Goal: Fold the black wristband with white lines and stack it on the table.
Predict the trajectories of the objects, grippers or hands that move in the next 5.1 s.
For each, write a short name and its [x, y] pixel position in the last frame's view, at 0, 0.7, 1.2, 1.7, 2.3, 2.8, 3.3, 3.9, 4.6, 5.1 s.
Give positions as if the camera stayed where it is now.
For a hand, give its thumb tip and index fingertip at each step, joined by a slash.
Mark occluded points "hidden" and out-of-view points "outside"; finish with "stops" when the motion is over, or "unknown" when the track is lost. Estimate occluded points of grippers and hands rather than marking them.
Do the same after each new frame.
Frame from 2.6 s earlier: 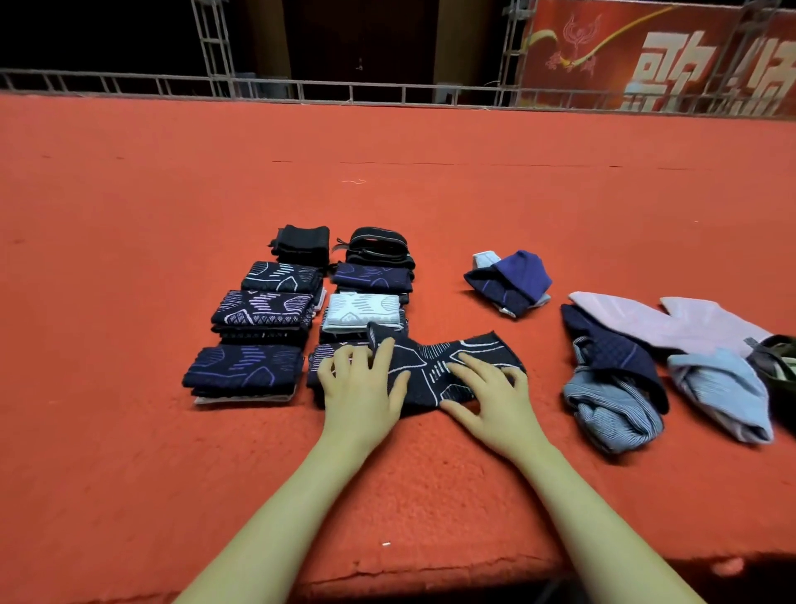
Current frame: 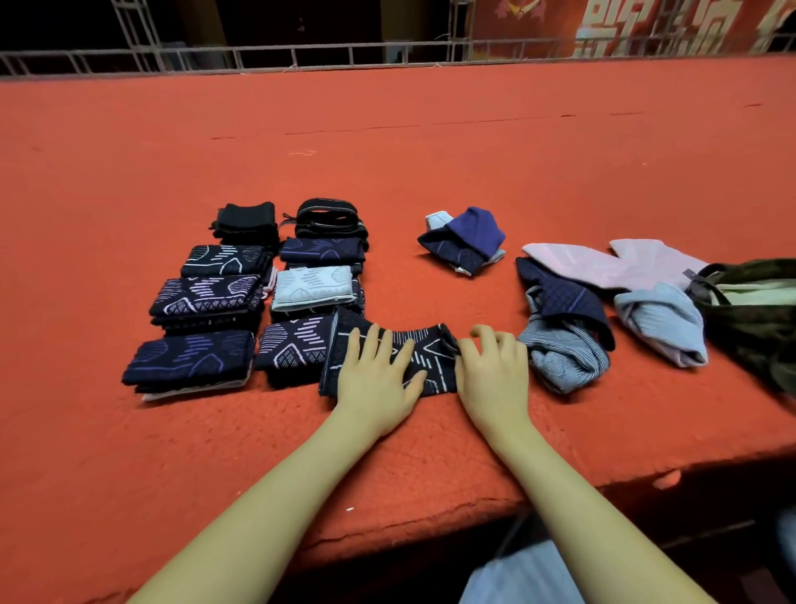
black wristband with white lines: [404, 359] [370, 364] [374, 366] [371, 365] [381, 364] [398, 362] [412, 359] [414, 355] [392, 338] [358, 301]
left hand: [419, 375]/[398, 360] [341, 368]/[329, 338] [343, 383]/[332, 349] [338, 389]/[342, 348] [362, 370]/[368, 337] unknown
right hand: [468, 358]/[470, 357] [393, 357]/[389, 351] [396, 370]/[416, 319] [382, 362]/[392, 345] [388, 365]/[390, 341] unknown

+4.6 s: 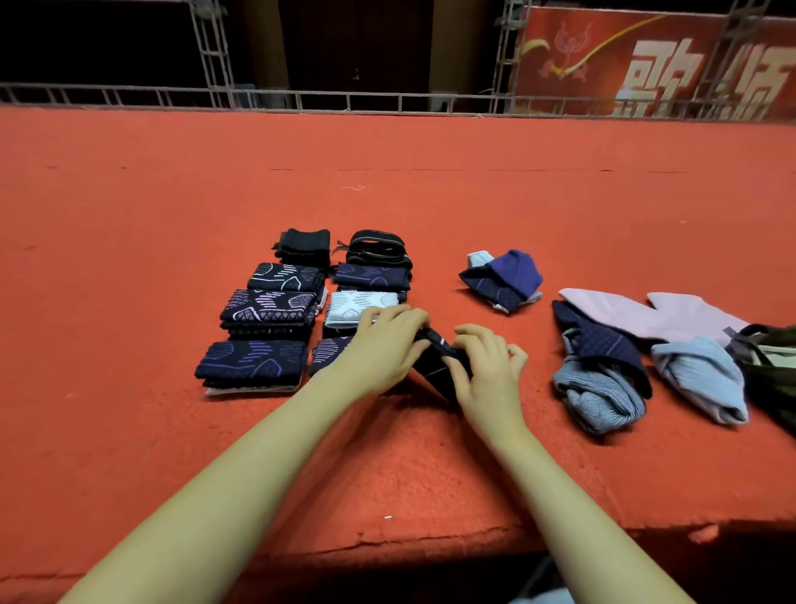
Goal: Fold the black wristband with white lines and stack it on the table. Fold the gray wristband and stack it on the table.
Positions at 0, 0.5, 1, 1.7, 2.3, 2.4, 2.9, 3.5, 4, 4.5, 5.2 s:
black wristband with white lines: [435, 361] [410, 323] [346, 325] [369, 341] [350, 343] stops
gray-lined black patterned wristband: [601, 397] [601, 397] [601, 397] [601, 397] [587, 386] [582, 384] [518, 367] [483, 384] [482, 390] [493, 395] [480, 391]
left hand: [426, 333]/[428, 316] [395, 318]/[397, 311] [326, 336]/[328, 335] [358, 369]/[357, 350] [525, 391]/[519, 386] [544, 386]/[541, 379] [510, 355]/[513, 353] [486, 383]/[464, 355] [480, 393]/[467, 388] [480, 395]/[468, 399] [461, 367]/[458, 369]
right hand: [447, 356]/[449, 348] [426, 325]/[425, 314] [364, 334]/[357, 321] [383, 358]/[379, 332] [566, 377]/[561, 363] [571, 384]/[577, 374] [530, 358]/[527, 357] [498, 365]/[496, 344] [499, 366]/[506, 381] [472, 350]/[472, 342] [499, 362]/[491, 353]

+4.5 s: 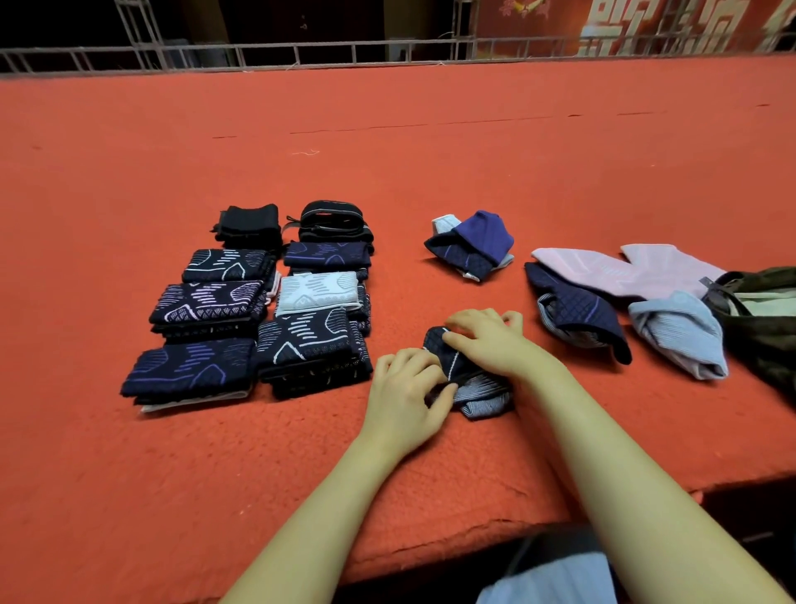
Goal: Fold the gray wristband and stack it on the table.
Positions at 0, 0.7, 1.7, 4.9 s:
gray-lined black patterned wristband: [468, 376] [452, 375] [463, 338] [466, 310]
left hand: [452, 381]/[440, 386] [429, 353]/[428, 353] [429, 357]/[423, 340] [393, 315]/[395, 308]
right hand: [441, 330]/[442, 319] [470, 343]/[461, 334] [491, 292]/[494, 295] [536, 273]/[527, 278]

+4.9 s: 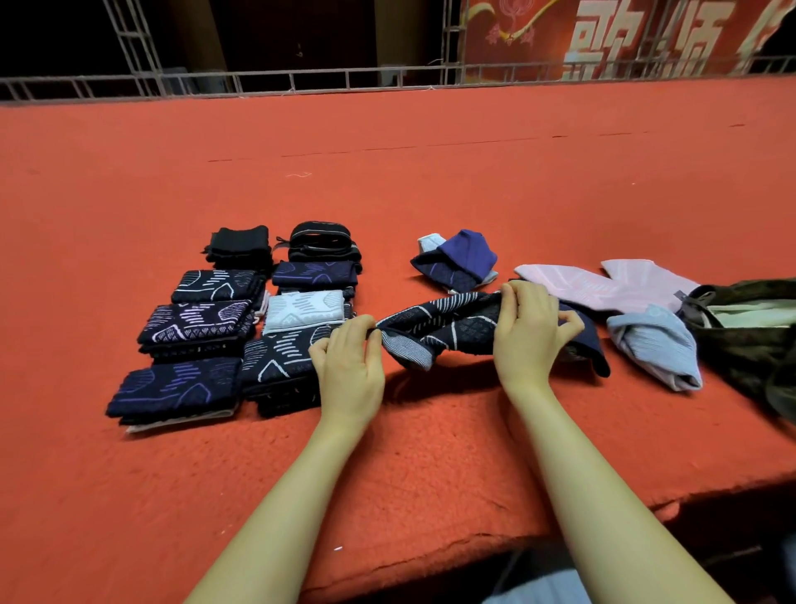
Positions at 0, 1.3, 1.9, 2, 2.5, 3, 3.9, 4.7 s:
gray-lined black patterned wristband: [445, 326] [437, 362] [432, 363] [428, 363] [426, 369] [433, 390] [444, 373] [443, 376]
left hand: [374, 332]/[377, 325] [419, 402]/[407, 396] [401, 387]/[396, 384] [393, 380]/[391, 375] [379, 371]/[375, 366] [400, 373]/[399, 377] [449, 374]/[433, 343] [453, 413]/[448, 410]
right hand: [511, 289]/[505, 294] [436, 372]/[435, 374] [447, 343]/[448, 335] [431, 357]/[429, 346] [440, 348]/[439, 360] [453, 347]/[448, 359] [467, 366]/[473, 351] [498, 397]/[525, 409]

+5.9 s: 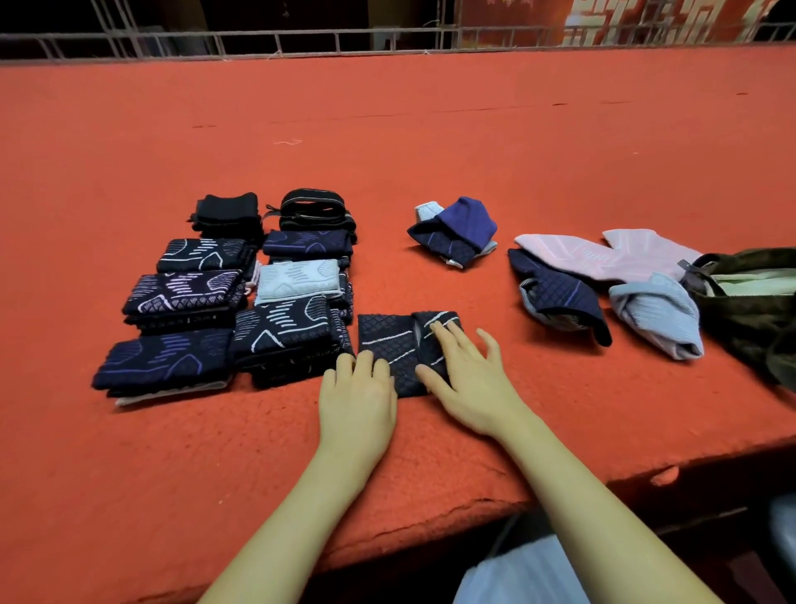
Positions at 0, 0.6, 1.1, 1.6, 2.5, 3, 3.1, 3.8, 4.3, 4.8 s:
gray-lined black patterned wristband: [408, 352] [407, 354] [446, 347] [439, 351] [445, 352] [443, 352] [443, 351] [316, 272] [155, 332] [183, 345]
left hand: [388, 381]/[376, 384] [380, 400]/[369, 363] [453, 347]/[443, 301] [439, 333]/[420, 280] [442, 336]/[445, 307] [439, 338]/[443, 301] [440, 332]/[447, 289] [295, 270]/[295, 257] [128, 338]/[132, 326] [165, 356]/[167, 340]
right hand: [422, 368]/[427, 322] [425, 358]/[423, 340] [480, 329]/[461, 318] [448, 353]/[451, 351] [463, 350]/[470, 314] [455, 356]/[474, 360] [454, 355]/[469, 354] [326, 274]/[323, 262] [188, 348]/[177, 333] [191, 356]/[225, 335]

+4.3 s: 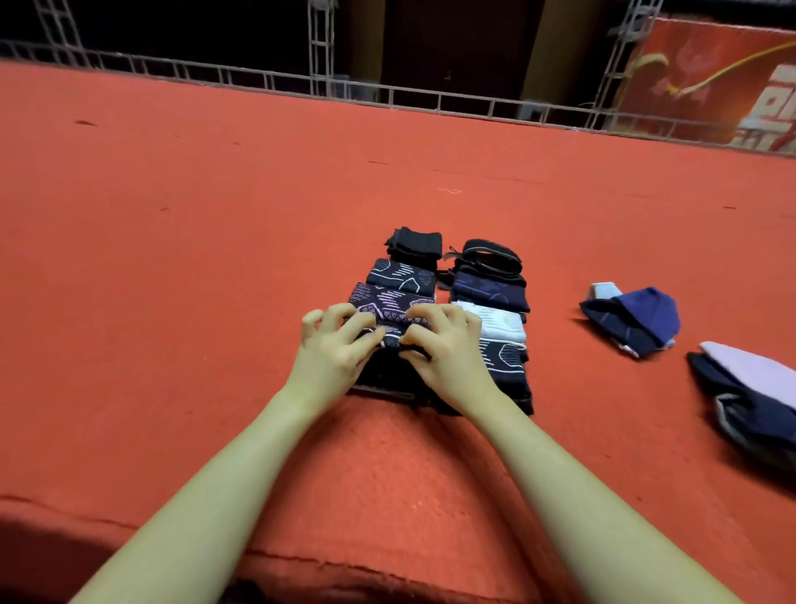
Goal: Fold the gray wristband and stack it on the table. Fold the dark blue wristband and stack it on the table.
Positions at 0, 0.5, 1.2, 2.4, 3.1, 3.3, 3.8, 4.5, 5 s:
gray-lined black patterned wristband: [392, 336] [393, 352] [387, 354] [389, 343] stops
dark blue wristband: [752, 405] [752, 405] [752, 405] [746, 413] [700, 386] [672, 379] [592, 430] [567, 433] [554, 440]
bunched gray and black wristband: [739, 431] [739, 431] [739, 431] [746, 431] [753, 438] [722, 437] [750, 467] [733, 419] [739, 420]
left hand: [376, 336]/[382, 327] [385, 357]/[378, 342] [375, 358]/[375, 331] [744, 418]/[739, 403] [737, 370]/[726, 369] [679, 370]/[678, 366] [575, 457]/[560, 453] [691, 447]/[639, 388] [665, 434]/[659, 417]
right hand: [405, 356]/[406, 342] [403, 364]/[419, 353] [395, 360]/[401, 327] [769, 443]/[783, 428] [766, 382]/[749, 376] [737, 402]/[726, 396] [637, 453]/[620, 440] [722, 421]/[738, 401] [736, 428]/[728, 408]

